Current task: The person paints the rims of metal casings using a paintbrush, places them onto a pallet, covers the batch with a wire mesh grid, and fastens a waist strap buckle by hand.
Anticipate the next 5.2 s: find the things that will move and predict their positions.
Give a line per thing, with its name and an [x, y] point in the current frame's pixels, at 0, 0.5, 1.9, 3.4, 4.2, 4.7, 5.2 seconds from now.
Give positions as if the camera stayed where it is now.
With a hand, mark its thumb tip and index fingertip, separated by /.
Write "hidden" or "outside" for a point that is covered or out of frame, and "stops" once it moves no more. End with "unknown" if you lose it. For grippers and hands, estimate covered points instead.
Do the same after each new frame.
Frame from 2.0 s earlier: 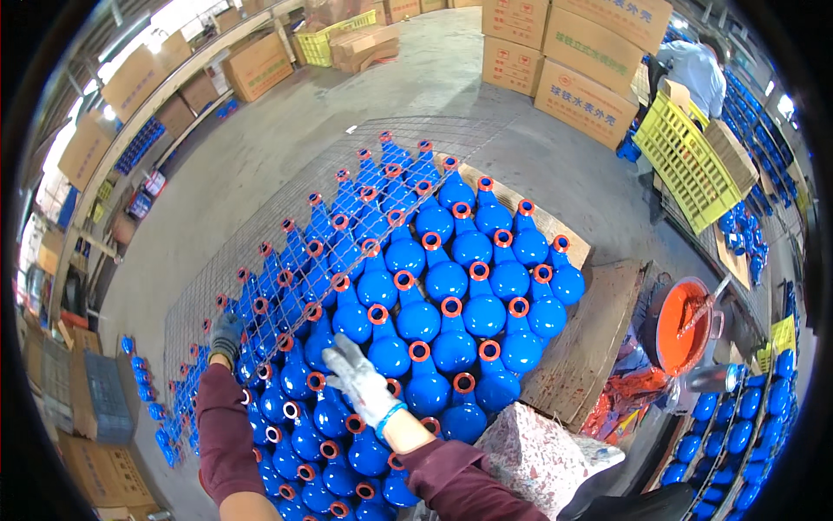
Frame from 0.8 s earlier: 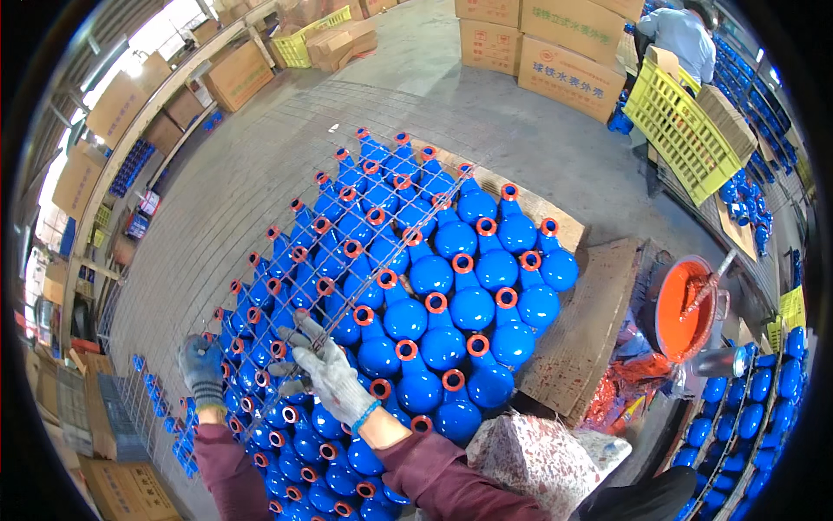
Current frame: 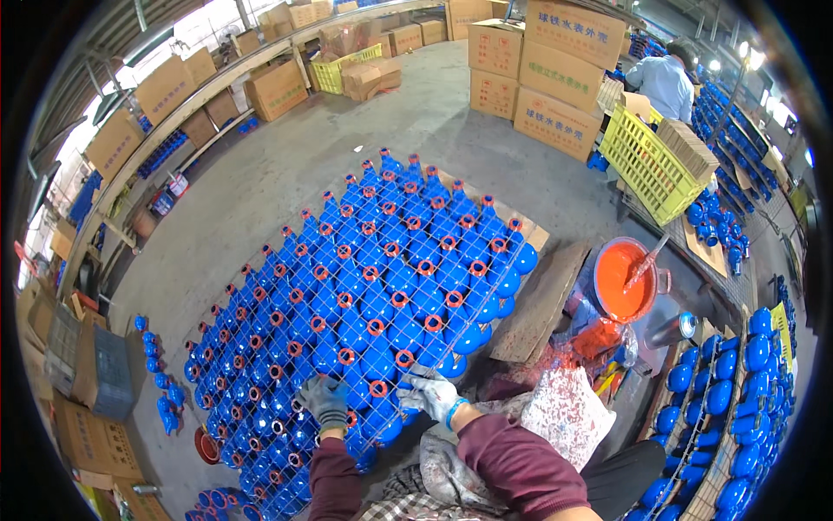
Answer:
wire mesh grid: [341, 306] [342, 314] [316, 335] [456, 368] stops
white work glove: hidden hidden hidden hidden [561, 376] [481, 409] [380, 319]
left hand: [341, 386]/[335, 389] [343, 390]/[333, 391] [259, 500]/[262, 497] [472, 330]/[502, 313] [569, 357]/[620, 369] [470, 336]/[492, 357] [353, 302]/[362, 308]
right hand: [411, 378]/[409, 366] [410, 391]/[408, 385] [433, 368]/[430, 376] [477, 411]/[464, 376] [549, 371]/[545, 342] [492, 451]/[509, 407] outside

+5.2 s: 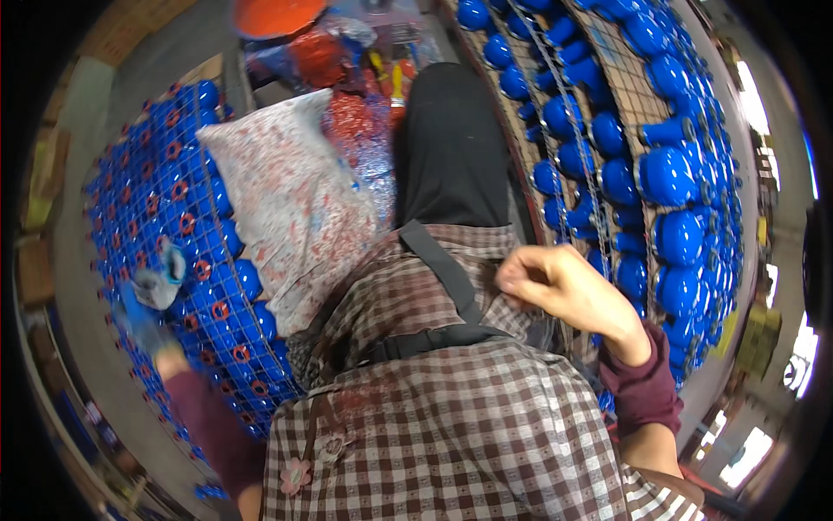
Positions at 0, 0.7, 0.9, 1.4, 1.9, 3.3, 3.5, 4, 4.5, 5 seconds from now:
white work glove: [159, 280] [177, 282] stops
black strap with buckle: [419, 343] [419, 343] [419, 343] [405, 327] [402, 305] [383, 307] [377, 308] stops
left hand: [113, 313]/[122, 304] [270, 391]/[279, 396] [275, 384]/[283, 389] [276, 390]/[282, 394] [288, 415]/[292, 417] [385, 345]/[352, 311] [380, 341]/[351, 304] [371, 342]/[354, 298] [373, 345]/[362, 295] [381, 348]/[366, 300]
right hand: [505, 296]/[499, 296] [528, 378]/[523, 370] [516, 372]/[521, 359] [560, 364]/[563, 370] [484, 279]/[476, 296] [423, 286]/[430, 271] [408, 320]/[392, 267] [400, 332]/[383, 295] [401, 336]/[389, 301] [407, 334]/[395, 298]

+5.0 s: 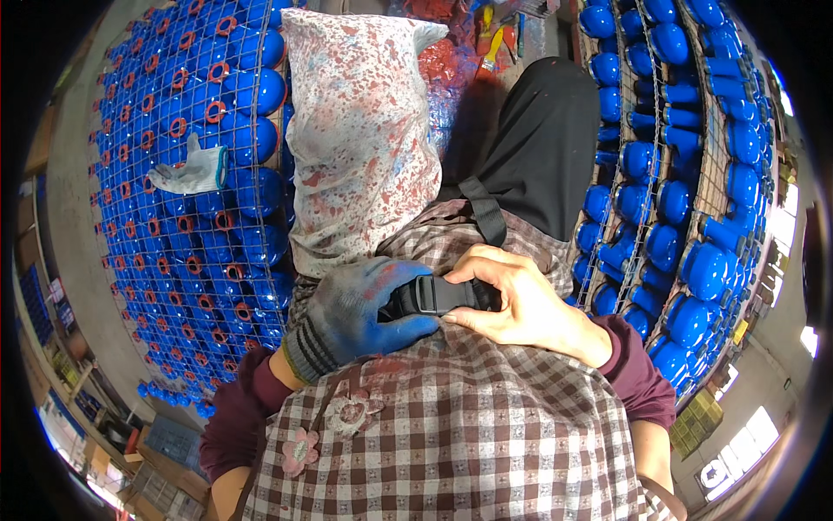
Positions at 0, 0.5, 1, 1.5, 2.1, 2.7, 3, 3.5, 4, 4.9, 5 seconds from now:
black strap with buckle: [442, 296] [444, 302] [447, 292] [442, 293] [441, 293] [439, 295] [440, 300] [437, 297] [477, 240] [579, 275] [635, 318]
left hand: [424, 327]/[427, 272] [425, 330]/[428, 273] [445, 316]/[441, 266] [444, 314]/[438, 272] [447, 319]/[435, 273] [425, 326]/[415, 267] [427, 333]/[421, 272] [426, 327]/[410, 267] [365, 263]/[355, 233] [190, 298]/[190, 287] [204, 359]/[201, 348]
right hand: [456, 321]/[456, 281] [464, 322]/[460, 281] [477, 314]/[467, 265] [470, 317]/[457, 274] [464, 292]/[453, 267] [453, 318]/[451, 278] [457, 321]/[453, 280] [458, 312]/[455, 279] [481, 237]/[473, 226] [633, 221]/[606, 215] [680, 286]/[659, 283]

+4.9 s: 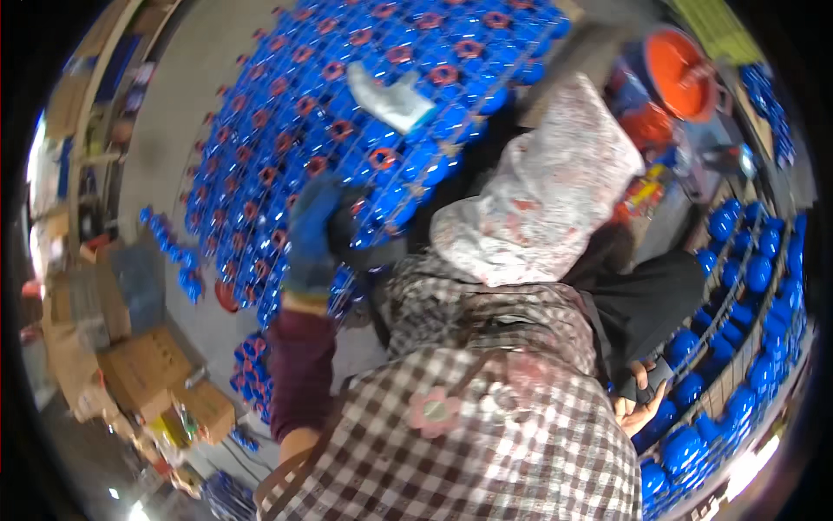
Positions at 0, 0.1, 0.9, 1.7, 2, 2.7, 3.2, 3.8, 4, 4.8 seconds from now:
black strap with buckle: [643, 383] [655, 428] [724, 418] [603, 262] [603, 295] [589, 320] [604, 332] [609, 310] [598, 312] [608, 308]
left hand: [332, 191]/[337, 182] [289, 246]/[295, 235] [453, 233]/[446, 179] [548, 353]/[570, 348] [567, 347]/[568, 334] [570, 320]/[583, 323] [600, 274]/[606, 308] [616, 273]/[616, 276] [589, 252]/[595, 278] [587, 276]/[584, 264]
right hand: [666, 380]/[653, 365] [668, 442]/[657, 431] [718, 438]/[719, 417] [612, 281]/[611, 261] [625, 388]/[627, 380] [610, 318]/[595, 302] [609, 326]/[602, 314] [590, 324]/[611, 303] [588, 326]/[612, 302] [618, 317]/[598, 320]

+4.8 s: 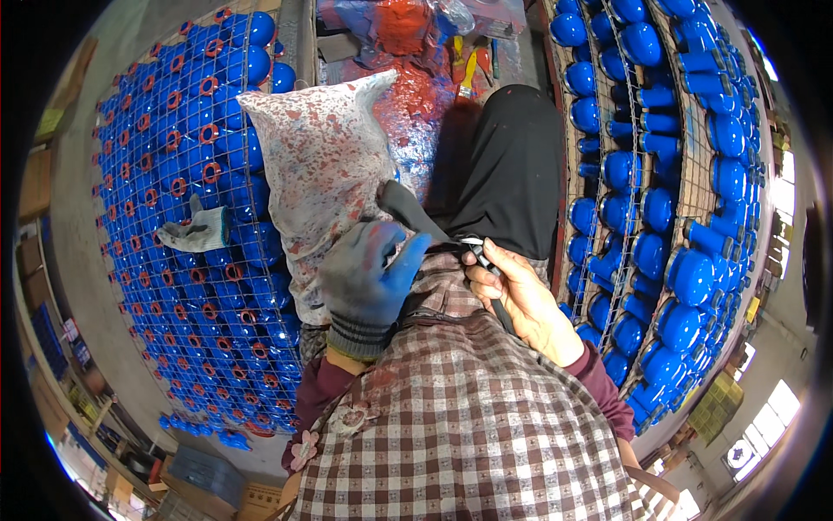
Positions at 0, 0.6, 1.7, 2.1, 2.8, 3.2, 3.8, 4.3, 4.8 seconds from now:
black strap with buckle: [466, 246] [467, 250] [507, 281] [507, 286] [523, 290] [523, 291] [525, 270] [508, 275] [513, 271]
left hand: [415, 242]/[399, 239] [457, 266]/[455, 241] [481, 260]/[493, 240] [502, 306]/[505, 262] [509, 310]/[509, 273] [495, 291]/[498, 274] [500, 271]/[487, 268] [487, 263]/[475, 268] [482, 253]/[479, 248]
right hand: [489, 241]/[470, 261] [484, 255]/[472, 239] [512, 271]/[519, 279] [511, 270]/[518, 278] [515, 269]/[538, 253] [510, 266]/[537, 248] [514, 288]/[525, 260] [512, 257]/[521, 259] [516, 291]/[513, 281]

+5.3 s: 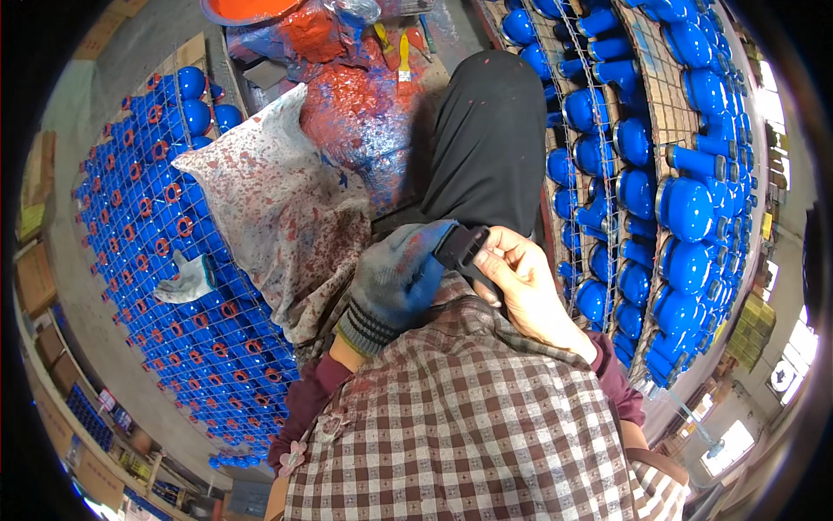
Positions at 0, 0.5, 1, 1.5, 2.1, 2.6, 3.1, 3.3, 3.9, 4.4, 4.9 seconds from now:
black strap with buckle: [462, 247] [451, 229] [479, 251] [493, 248] [494, 252] [478, 260] [475, 261] [495, 249] [517, 235] [496, 257] [473, 228]
left hand: [433, 257]/[448, 226] [431, 245]/[440, 257] [429, 252]/[438, 230] [448, 249]/[455, 223] [425, 231]/[443, 190] [410, 209]/[397, 188] [339, 194]/[331, 165] [342, 197]/[335, 159] [465, 232]/[476, 237] [444, 181]/[467, 199] [427, 170]/[451, 187]
right hand: [478, 253]/[470, 253] [477, 253]/[473, 257] [448, 278]/[469, 226] [463, 269]/[484, 225] [464, 272]/[486, 231] [456, 280]/[463, 237] [454, 278]/[461, 236] [473, 271]/[475, 233] [486, 252]/[501, 216] [468, 267]/[496, 233] [480, 237]/[474, 217]

